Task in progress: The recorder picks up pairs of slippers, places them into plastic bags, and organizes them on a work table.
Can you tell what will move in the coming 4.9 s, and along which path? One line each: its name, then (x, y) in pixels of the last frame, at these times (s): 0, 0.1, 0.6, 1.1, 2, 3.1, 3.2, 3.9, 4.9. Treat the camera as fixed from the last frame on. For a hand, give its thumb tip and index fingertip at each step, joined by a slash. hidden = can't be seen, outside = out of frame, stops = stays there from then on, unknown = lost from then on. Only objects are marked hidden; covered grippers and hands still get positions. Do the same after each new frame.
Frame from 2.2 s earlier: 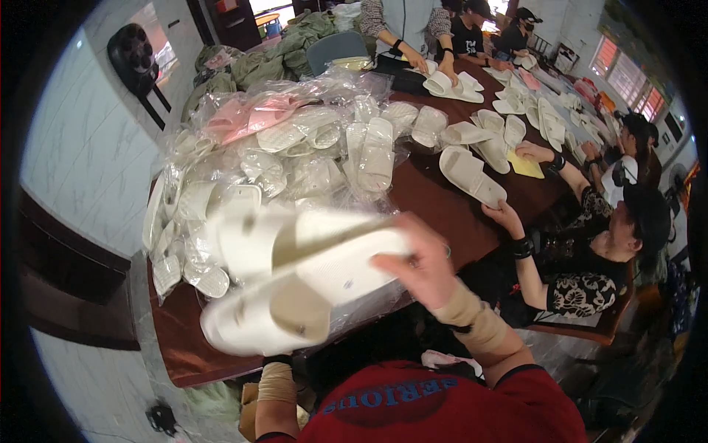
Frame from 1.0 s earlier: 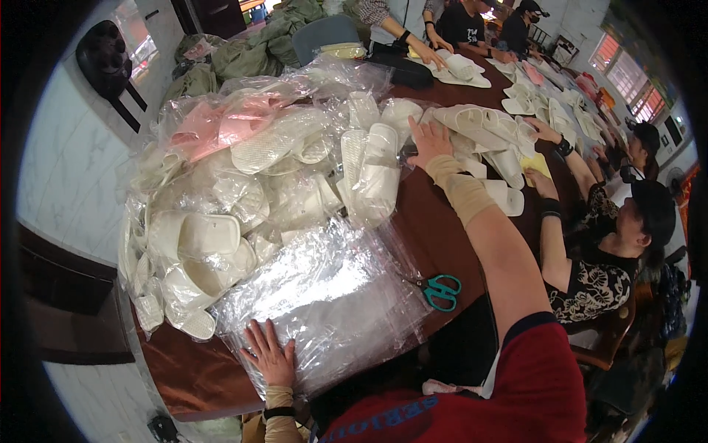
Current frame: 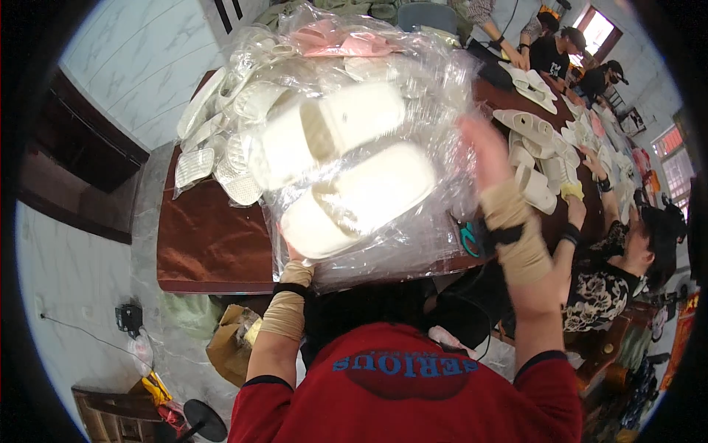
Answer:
pair of white slippers: (343, 168) (343, 198) (355, 207) (359, 206) (372, 207) (487, 182) (497, 171) (394, 211) (397, 206)
clear plastic bag: (371, 166) (373, 193) (370, 206) (373, 206) (376, 210) (357, 215) stops
left hand: (320, 235)/(315, 216) (319, 244)/(316, 231) unknown
right hand: (470, 124)/(461, 122) (450, 176)/(448, 174) (416, 214)/(410, 207) (406, 200)/(411, 188) (409, 202)/(406, 194) (520, 186)/(530, 179) (534, 186)/(545, 180) (438, 202)/(447, 199) (476, 245)/(480, 227)

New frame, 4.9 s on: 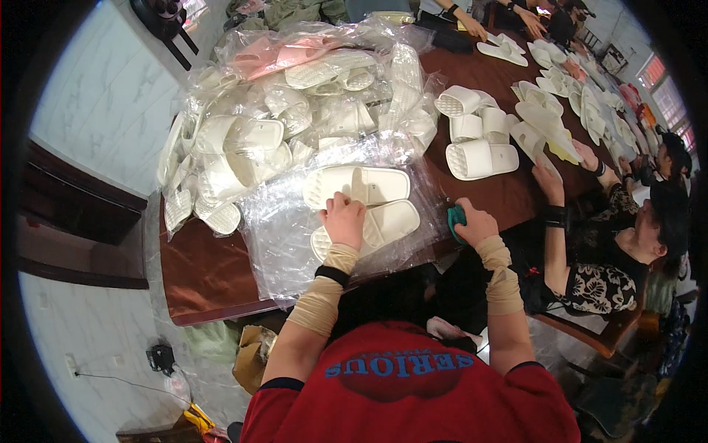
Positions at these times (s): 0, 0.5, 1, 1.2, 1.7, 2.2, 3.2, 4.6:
pair of white slippers: (363, 207) (355, 213) (355, 213) (355, 213) (355, 213) (355, 213) (358, 199) (512, 81)
teal-handled scissors: (456, 219) (382, 198) (392, 204) (372, 210) (446, 202) stops
thin string tie: hidden (353, 192) (354, 200) (355, 199) (168, 239) (199, 379) hidden hidden
pair of white slippers: (415, 131) (415, 131) (415, 131) (415, 131) (415, 131) (415, 131) (415, 131) (405, 96)
clear plastic bag: (417, 127) (417, 127) (417, 127) (417, 127) (417, 127) (417, 127) (417, 127) (412, 88)
left hand: (364, 213)/(360, 211) (355, 204)/(355, 203) (343, 196)/(348, 196) (349, 195)/(354, 196) (182, 249)/(185, 239) (212, 382)/(214, 381) (316, 236)/(312, 208) (317, 256)/(309, 235)
right hand: (460, 226)/(460, 206) (387, 208)/(386, 182) (399, 212)/(402, 186) (382, 214)/(381, 189) (454, 206)/(453, 179) (457, 178)/(458, 164) (420, 216)/(408, 214) (446, 60)/(449, 57)

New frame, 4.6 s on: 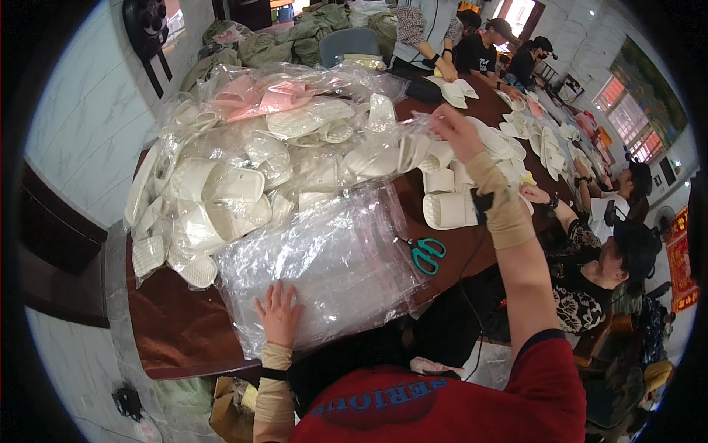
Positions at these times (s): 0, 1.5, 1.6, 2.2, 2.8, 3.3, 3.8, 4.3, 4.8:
pair of white slippers: (389, 155) (424, 206) (424, 206) (424, 206) (424, 206) (430, 198) (393, 115) (451, 109) (451, 132)
clear plastic bag: (396, 147) (294, 207) (283, 220) (318, 269) stops
left hand: (299, 308)/(291, 288) (311, 301)/(302, 283) (308, 301)/(300, 284) (277, 306)/(250, 286) (287, 317)/(274, 293) (289, 317)/(268, 291) unknown
right hand: (432, 123)/(434, 120) (279, 187)/(251, 126) (249, 197)/(229, 153) (292, 281)/(277, 253) (338, 283)/(329, 265) (450, 198)/(449, 180) (458, 103)/(463, 75) (487, 91)/(485, 73) (364, 263)/(351, 241)

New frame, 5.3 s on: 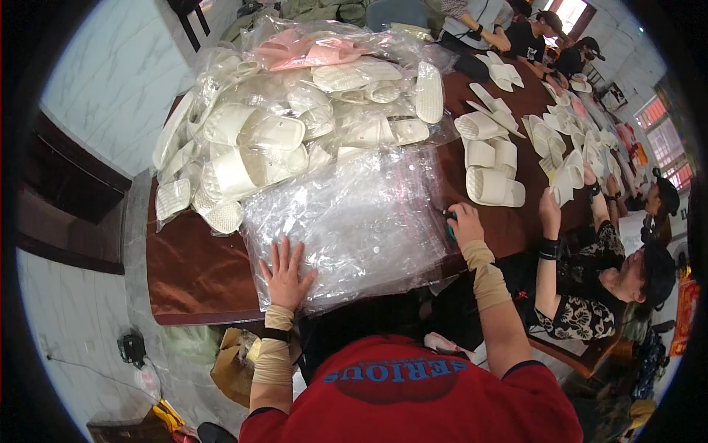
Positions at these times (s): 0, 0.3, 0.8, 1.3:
teal-handled scissors: (451, 224) (458, 221) (470, 217) (470, 217)
right hand: (454, 222)/(453, 209) (493, 198)/(473, 183) (387, 251)/(387, 219) unknown

